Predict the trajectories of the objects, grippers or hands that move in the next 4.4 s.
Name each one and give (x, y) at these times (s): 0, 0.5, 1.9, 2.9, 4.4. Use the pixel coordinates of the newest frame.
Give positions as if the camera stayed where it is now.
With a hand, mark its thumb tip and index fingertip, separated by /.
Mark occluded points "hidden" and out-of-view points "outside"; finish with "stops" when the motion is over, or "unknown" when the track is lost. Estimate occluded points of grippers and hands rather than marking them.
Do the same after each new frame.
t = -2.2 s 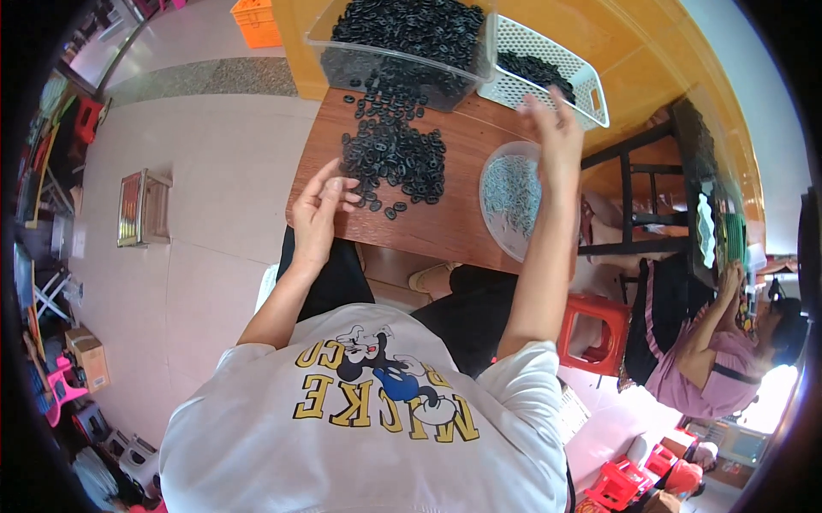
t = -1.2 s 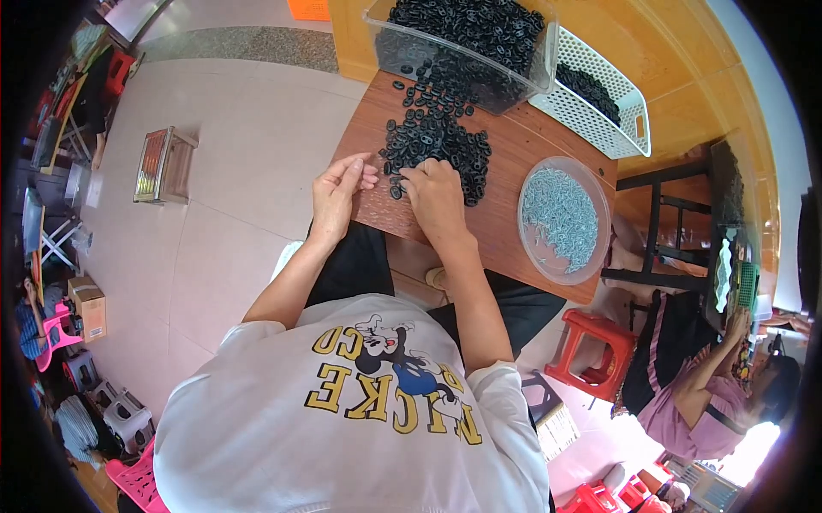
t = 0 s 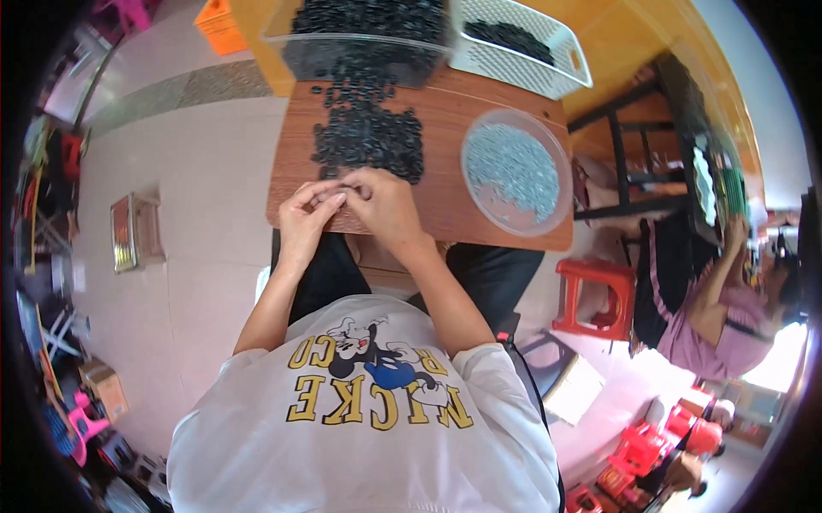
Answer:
black oval plastic piece: (358, 191) (447, 220) (495, 261) (470, 219) (397, 226)
black oval plastic piece: hidden hidden hidden (350, 197) (333, 201)
small metal spring: hidden hidden hidden (464, 217) (390, 223)
left hand: (334, 192)/(335, 181) (444, 197)/(446, 195) (515, 205)/(516, 200) (456, 208)/(463, 210) (335, 204)/(333, 189)
right hand: (351, 188)/(355, 180) (449, 228)/(449, 212) (495, 267)/(498, 255) (470, 227)/(472, 213) (401, 230)/(400, 223)

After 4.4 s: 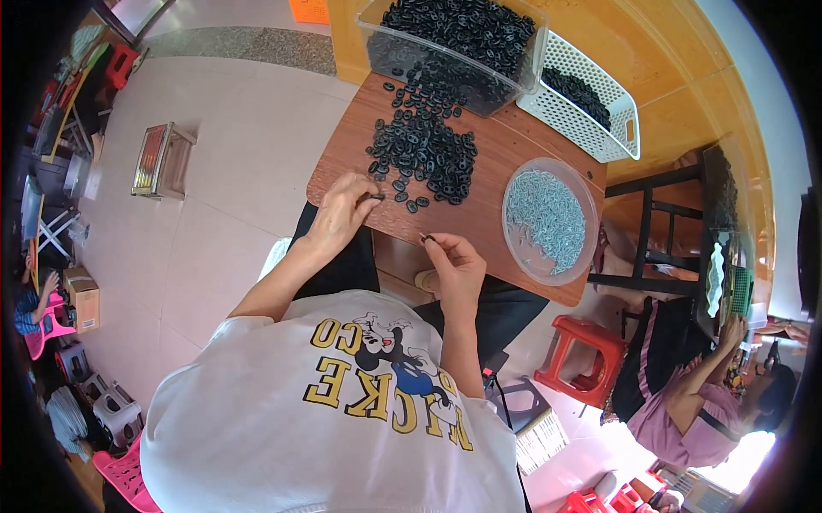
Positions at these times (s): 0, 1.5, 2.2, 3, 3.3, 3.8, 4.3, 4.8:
black oval plastic piece: (428, 239) (431, 220) (425, 226) (426, 227) (426, 226) (428, 227) (467, 182) hidden
black oval plastic piece: (378, 196) (415, 211) (428, 213) (428, 224) (425, 224) (427, 226) (466, 180) hidden
small metal spring: (421, 233) (425, 216) (422, 222) hidden hidden hidden hidden hidden
left hand: (374, 200)/(376, 185) (400, 203)/(413, 192) (413, 208)/(422, 203) (416, 224)/(422, 213) (418, 231)/(425, 215) (415, 234)/(425, 219) (414, 225)/(419, 187) (366, 200)/(375, 191)
right hand: (430, 243)/(431, 236) (432, 226)/(436, 215) (430, 230)/(431, 222) (431, 232)/(433, 217) (429, 234)/(434, 212) (430, 236)/(434, 219) (479, 185)/(481, 174) (422, 187)/(423, 181)

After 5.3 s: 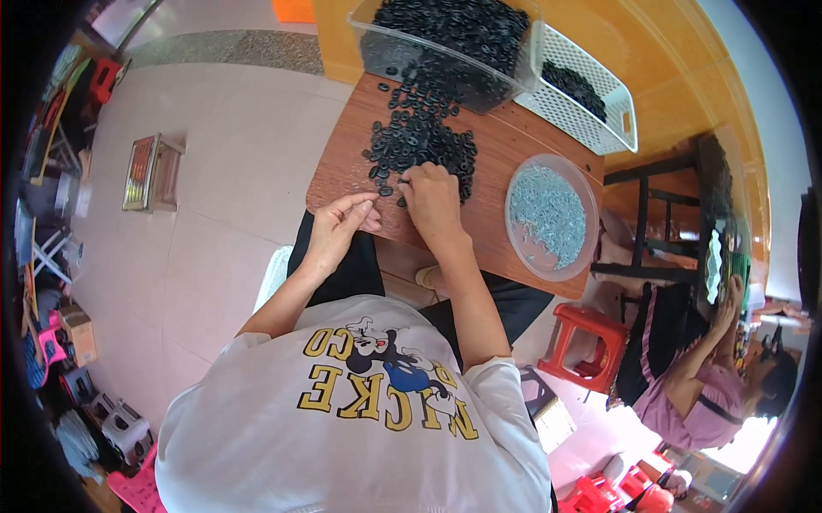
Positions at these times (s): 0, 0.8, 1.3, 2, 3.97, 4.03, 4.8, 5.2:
black oval plastic piece: hidden hidden (500, 292) (500, 245) (460, 247) stops
black oval plastic piece: hidden hidden hidden (427, 208) (427, 208) (427, 208) (427, 207) (442, 200)
small metal spring: hidden hidden hidden (493, 234) hidden hidden (456, 244) (461, 239)
left hand: (368, 204)/(376, 197) (521, 234)/(530, 227) (537, 243)/(536, 241) (482, 228)/(489, 224) (450, 244)/(455, 223) (449, 242)/(454, 221) (422, 206)/(424, 192) (428, 207)/(434, 197)
right hand: (404, 186)/(408, 179) (474, 261)/(479, 253) (499, 298)/(504, 292) (499, 252)/(502, 237) (459, 254)/(462, 245) (458, 255)/(461, 246) (461, 256)/(464, 247) (465, 250)/(467, 243)

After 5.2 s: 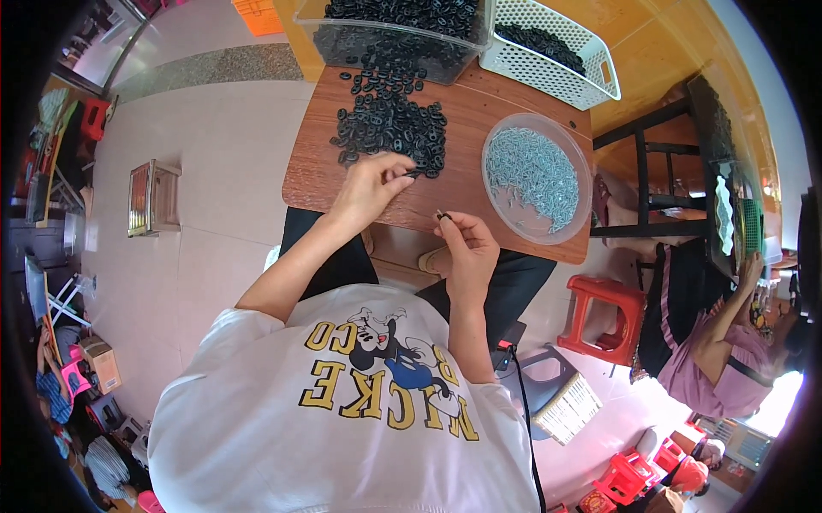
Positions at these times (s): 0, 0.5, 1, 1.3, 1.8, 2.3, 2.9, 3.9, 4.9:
black oval plastic piece: (444, 215) (439, 205) (444, 207) (439, 206) (429, 205) (426, 205) (423, 205) (425, 213) (426, 204)
black oval plastic piece: (412, 173) (431, 185) (425, 186) (421, 196) (412, 195) (422, 200) (419, 201) (421, 210) (417, 201)
small metal spring: (439, 212) (436, 199) (441, 201) (434, 201) (424, 202) hidden hidden hidden hidden
left hand: (404, 184)/(409, 173) (417, 184)/(425, 176) (414, 186)/(425, 176) (416, 194)/(430, 178) (404, 197)/(417, 178) (417, 201)/(431, 187) (412, 216)/(421, 195) (413, 222)/(423, 202) (413, 216)/(426, 195)
right hand: (445, 222)/(447, 215) (442, 208)/(444, 199) (447, 213)/(451, 202) (442, 213)/(444, 201) (433, 212)/(435, 201) (428, 212)/(430, 200) (424, 215)/(430, 189) (426, 220)/(432, 199) (431, 211)/(436, 194)

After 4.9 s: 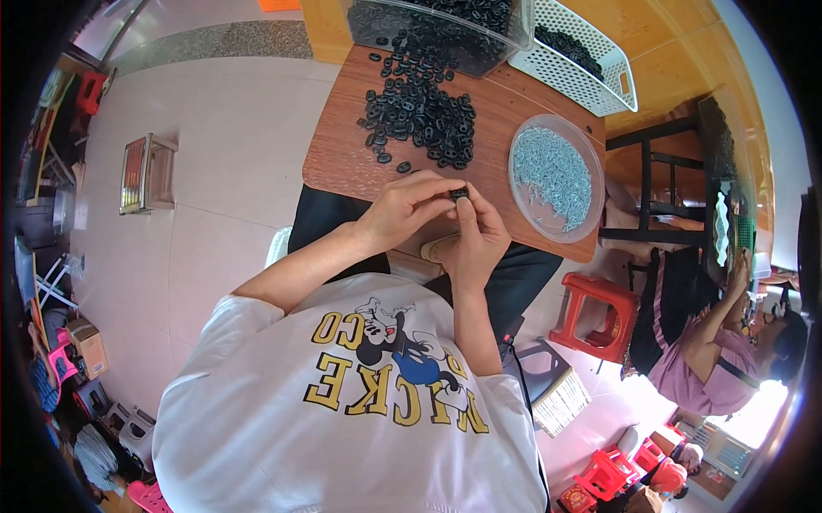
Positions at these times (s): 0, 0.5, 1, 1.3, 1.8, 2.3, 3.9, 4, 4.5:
black oval plastic piece: (459, 195) (454, 196) (545, 135) (596, 45) hidden hidden hidden hidden hidden
black oval plastic piece: (459, 191) (454, 193) (545, 133) (598, 44) hidden hidden hidden hidden hidden
left hand: (446, 205)/(461, 185) (449, 192)/(449, 195) (403, 176)/(413, 181) (359, 172)/(369, 176) (360, 174)/(368, 178) (357, 176)/(365, 177) (545, 210)/(545, 207) (545, 210)/(547, 207) (543, 203)/(541, 203)
right hand: (462, 202)/(468, 186) (453, 203)/(457, 185) (549, 145)/(555, 128) (593, 66)/(620, 59) (382, 153)/(392, 149) (384, 142)/(389, 129) (506, 260)/(504, 250) (506, 259)/(504, 250) (547, 232)/(546, 220)

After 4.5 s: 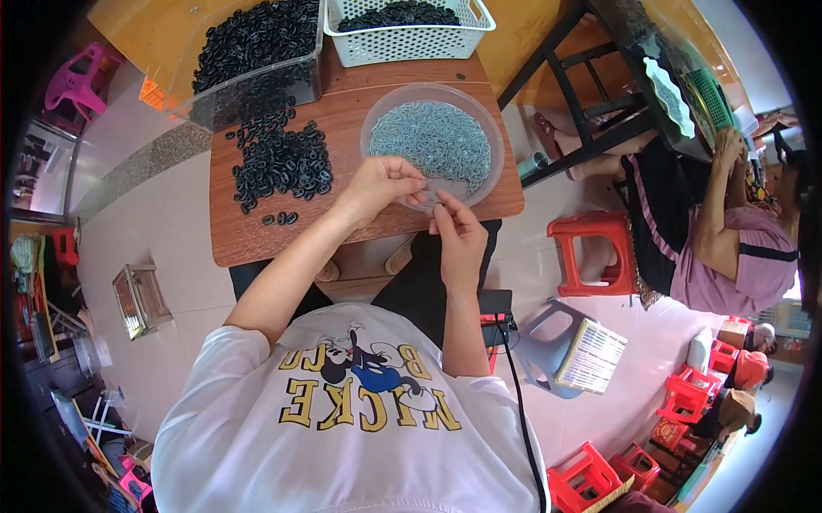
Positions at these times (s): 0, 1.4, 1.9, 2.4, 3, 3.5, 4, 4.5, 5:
black oval plastic piece: hidden hidden hidden (326, 218) (313, 220) (312, 224) (316, 230) (310, 227) (319, 250)
small metal spring: (428, 187) hidden hidden (308, 215) (305, 218) (306, 224) hidden hidden hidden
left hand: (421, 182)/(422, 183) (290, 203)/(293, 195) (308, 228)/(312, 214) (296, 217)/(305, 212) (292, 222)/(298, 213) (294, 227)/(297, 216) (303, 234)/(304, 221) (299, 228)/(303, 215) (308, 255)/(309, 234)
right hand: (439, 209)/(435, 196) (328, 205)/(324, 203) (326, 218)/(321, 221) (329, 220)/(324, 211) (316, 225)/(314, 213) (315, 229)/(314, 221) (317, 237)/(319, 227) (313, 235)/(313, 226) (322, 255)/(323, 251)

